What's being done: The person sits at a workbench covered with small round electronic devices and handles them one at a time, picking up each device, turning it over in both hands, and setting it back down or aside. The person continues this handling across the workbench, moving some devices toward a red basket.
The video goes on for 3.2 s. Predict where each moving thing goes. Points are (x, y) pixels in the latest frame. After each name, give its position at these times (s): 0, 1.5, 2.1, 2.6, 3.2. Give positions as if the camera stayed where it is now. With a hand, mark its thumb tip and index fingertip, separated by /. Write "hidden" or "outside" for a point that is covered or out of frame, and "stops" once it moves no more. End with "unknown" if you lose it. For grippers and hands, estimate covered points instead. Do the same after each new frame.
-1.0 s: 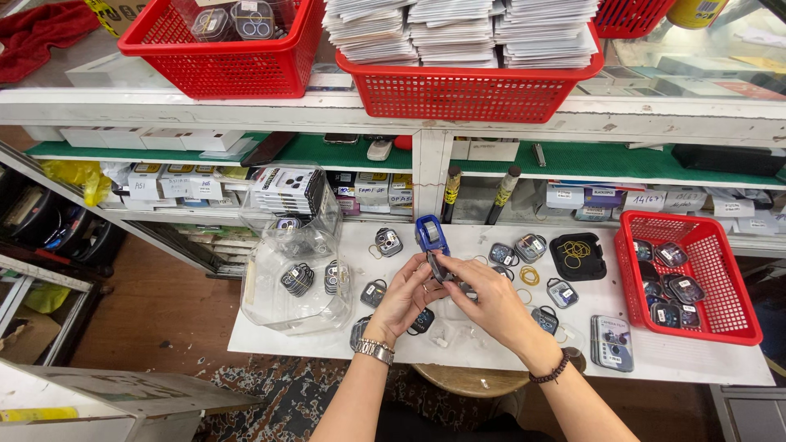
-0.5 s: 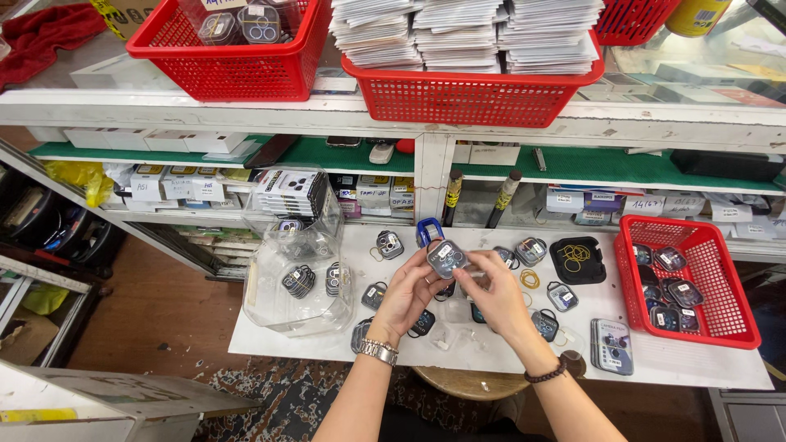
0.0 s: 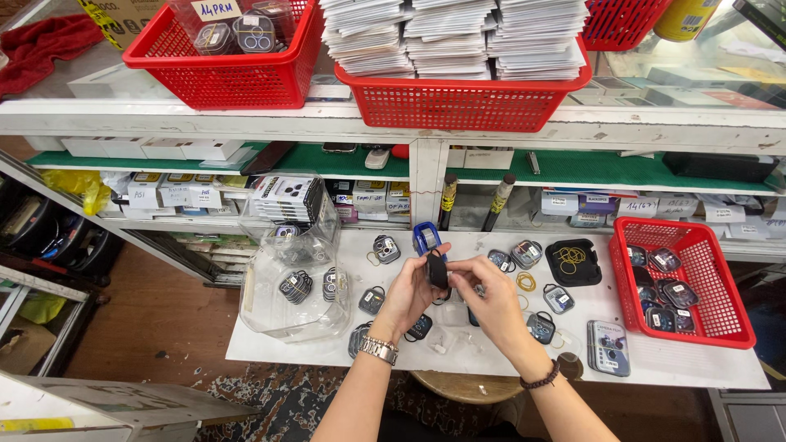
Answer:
small rounded lens protector case with black back: (437, 270) (427, 289) (419, 299) (417, 299) (412, 300)
left hand: (422, 255)/(452, 246) (422, 259)/(439, 278) (412, 257)/(429, 293) (408, 257)/(426, 296) (408, 258)/(424, 301)
right hand: (452, 281)/(448, 268) (427, 280)/(434, 271) (426, 296)/(431, 287) (424, 296)/(424, 285) (425, 297)/(422, 285)

